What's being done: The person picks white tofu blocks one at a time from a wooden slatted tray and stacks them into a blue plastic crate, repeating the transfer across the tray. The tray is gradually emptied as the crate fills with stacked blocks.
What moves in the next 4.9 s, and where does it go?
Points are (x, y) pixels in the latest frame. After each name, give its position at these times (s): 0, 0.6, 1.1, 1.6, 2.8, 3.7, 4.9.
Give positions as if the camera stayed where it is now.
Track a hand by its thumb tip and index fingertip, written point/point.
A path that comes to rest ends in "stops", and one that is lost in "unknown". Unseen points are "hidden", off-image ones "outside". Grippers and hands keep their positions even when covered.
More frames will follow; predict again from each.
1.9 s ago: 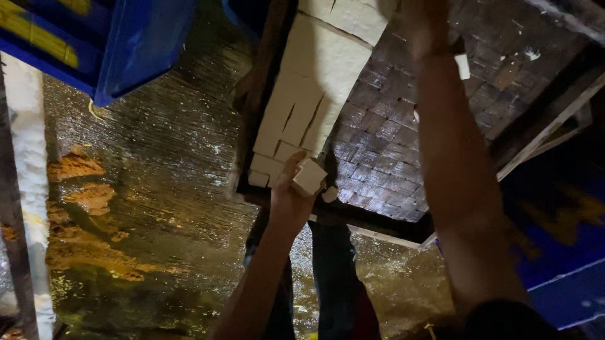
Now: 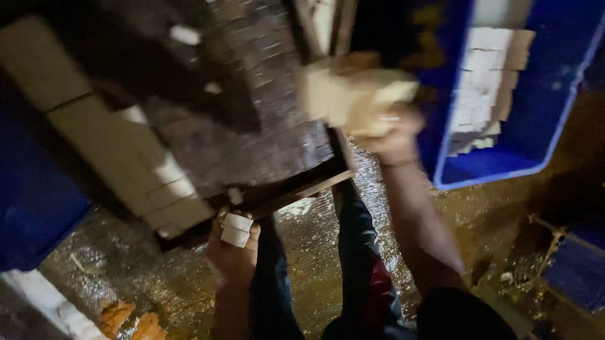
white tofu block: (236, 229) (397, 137) (469, 63) hidden hidden hidden hidden
large bunch of white tofu blocks: (359, 96) (417, 25) (473, 2) stops
pair of white tofu blocks: hidden hidden hidden hidden (205, 137) (185, 156) (203, 238)
left hand: (214, 217)/(225, 210) (403, 129)/(390, 117) (451, 34)/(459, 31) (424, 84)/(435, 84) outside/(249, 335) (221, 322)/(228, 304) (174, 252)/(174, 231)
right hand: (380, 104)/(354, 73) (397, 22)/(401, 9) (486, 43)/(478, 10) (449, 11)/outside (192, 106)/(182, 88) (181, 173)/(161, 145) (173, 213)/(169, 197)

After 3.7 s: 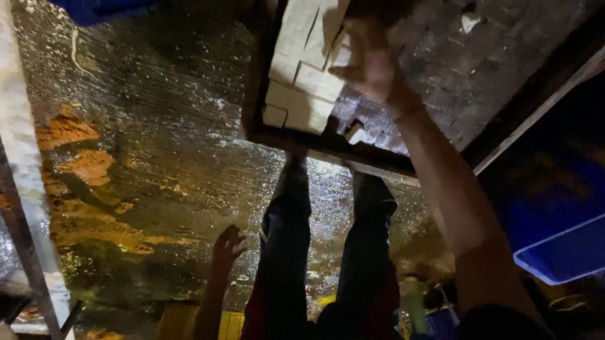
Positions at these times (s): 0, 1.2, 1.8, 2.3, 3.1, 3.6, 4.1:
pair of white tofu blocks: (340, 53) (274, 142) (267, 160) (253, 173) (484, 171) (602, 190) outside
small handful of white tofu blocks: (317, 106) (324, 103) (318, 131) (300, 118) outside hidden hidden
left hand: (227, 227)/(235, 212) (251, 137)/(267, 116) (241, 157)/(260, 137) (230, 171)/(250, 148) (519, 164)/(534, 153) outside outside
right hand: (330, 68)/(342, 22) (301, 105)/(307, 84) (298, 128)/(317, 103) (283, 103)/(323, 95) outside outside outside

